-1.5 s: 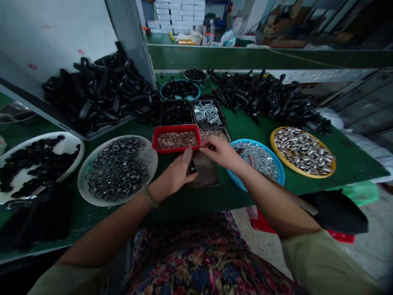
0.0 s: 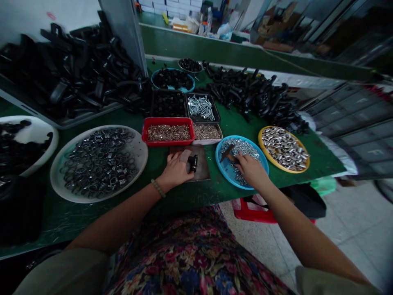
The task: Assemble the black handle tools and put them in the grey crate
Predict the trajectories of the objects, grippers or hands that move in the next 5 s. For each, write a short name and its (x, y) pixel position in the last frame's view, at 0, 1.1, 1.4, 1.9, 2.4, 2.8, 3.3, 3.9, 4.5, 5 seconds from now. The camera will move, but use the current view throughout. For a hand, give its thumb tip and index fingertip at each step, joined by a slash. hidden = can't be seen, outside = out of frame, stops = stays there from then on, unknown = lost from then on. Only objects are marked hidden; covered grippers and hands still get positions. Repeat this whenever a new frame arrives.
wooden-handled hammer: (236, 161) (241, 161) (258, 173) stops
black curved tool handle: (192, 163) (193, 164) (195, 153) (196, 153) (191, 154) (193, 155) (198, 146) (188, 156) (195, 178) (189, 176)
black hooked tool lever: hidden hidden hidden hidden hidden hidden hidden hidden (220, 176) (235, 204)
small silver metal jaw piece: hidden hidden hidden (283, 139) (212, 150) (204, 150) (203, 142) (188, 138) (199, 156) (199, 171)
left hand: (192, 171)/(192, 154) (194, 169)/(199, 159) (197, 141)/(198, 140) (207, 155)/(198, 142) (203, 156)/(195, 143) (202, 157)/(199, 140) (210, 152)/(210, 147) (192, 141)/(190, 144) (203, 163)/(203, 163) (201, 178)/(199, 175)
right hand: (237, 163)/(236, 154) (237, 166)/(239, 154) (274, 149)/(271, 150) (280, 140)/(280, 139) (216, 154)/(214, 149) (205, 152)/(202, 149) (210, 139)/(207, 137) (244, 119)/(247, 117) (225, 156)/(215, 167) (204, 164)/(210, 176)

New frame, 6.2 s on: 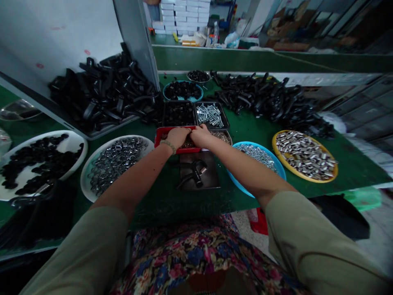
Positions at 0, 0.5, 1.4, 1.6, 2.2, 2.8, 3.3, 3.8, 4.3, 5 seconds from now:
wooden-handled hammer: (272, 181) (272, 181) (272, 181) (276, 184) (232, 169) (245, 172) stops
black curved tool handle: (190, 177) (190, 177) (195, 175) (196, 176) (196, 176) (196, 176) (193, 169) (192, 171) (192, 171) (196, 167)
black hooked tool lever: (200, 166) (200, 166) (200, 164) (200, 163) (200, 164) (199, 163) (203, 175) (204, 177) stops
left hand: (186, 134)/(189, 133) (183, 133)/(186, 131) (191, 166)/(194, 152) (193, 165)/(198, 154) (192, 180)/(197, 167) (190, 180)/(197, 170) (194, 173)/(192, 174) (215, 133)/(214, 136) (213, 135)/(214, 135) (197, 166)/(197, 167)
right hand: (194, 139)/(193, 140) (192, 135)/(191, 133) (205, 167)/(206, 167) (228, 165)/(228, 155) (224, 169)/(218, 161) (234, 169)/(232, 161) (218, 140)/(218, 139) (220, 136)/(218, 135) (218, 147)/(215, 147) (203, 158)/(203, 158)

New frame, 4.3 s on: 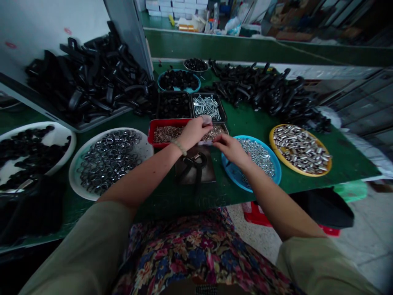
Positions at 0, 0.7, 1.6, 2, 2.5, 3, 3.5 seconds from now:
wooden-handled hammer: (238, 164) (238, 164) (238, 164) (253, 171) (228, 160) (225, 162) (238, 164)
left hand: (209, 128)/(210, 128) (192, 160)/(192, 162) (193, 168)/(193, 166) (192, 172)/(195, 164) (190, 172)/(195, 164) (188, 161)/(189, 152) (210, 129)/(210, 131)
right hand: (213, 141)/(210, 141) (199, 152)/(199, 152) (200, 155)/(200, 156) (238, 163)/(240, 152) (225, 169)/(221, 155) (223, 171)/(219, 157) (236, 172)/(233, 159)

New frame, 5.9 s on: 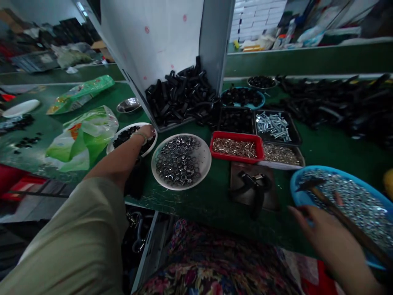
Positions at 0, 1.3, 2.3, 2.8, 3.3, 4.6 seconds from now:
black curved tool handle: (243, 185) (261, 183) (124, 177) (125, 182) hidden hidden
black hooked tool lever: (259, 195) (275, 193) (128, 178) (127, 183) hidden hidden
bunch of assembled black handle tools: (136, 180) (136, 180) (123, 176) (122, 180) outside outside
left hand: (162, 129)/(155, 132) (251, 194)/(255, 182) (116, 174)/(116, 176) (110, 176)/(116, 180) outside outside

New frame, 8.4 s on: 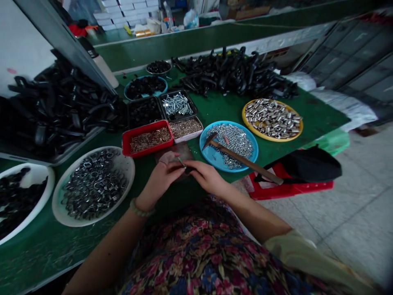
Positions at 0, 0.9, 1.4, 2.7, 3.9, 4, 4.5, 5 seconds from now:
silver bolt: (183, 165) (210, 161) (183, 159) (172, 159) (173, 156) (171, 159) (180, 167) (177, 177)
small black knob: (189, 170) (216, 169) (193, 162) (182, 162) (178, 160) (177, 164) (186, 173) (183, 184)
black curved tool handle: hidden hidden hidden hidden (103, 134) (120, 148) (158, 166) (169, 172)
left hand: (185, 168)/(181, 156) (208, 158)/(207, 154) (172, 159)/(178, 163) (155, 150)/(168, 144) (112, 129)/(108, 119) (130, 142)/(129, 131) (165, 165)/(162, 155) (178, 179)/(175, 169)
right hand: (192, 173)/(182, 166) (219, 171)/(213, 165) (191, 163)/(190, 157) (183, 163)/(182, 159) (179, 161)/(178, 157) (179, 166)/(175, 162) (190, 176)/(179, 172) (185, 187)/(179, 183)

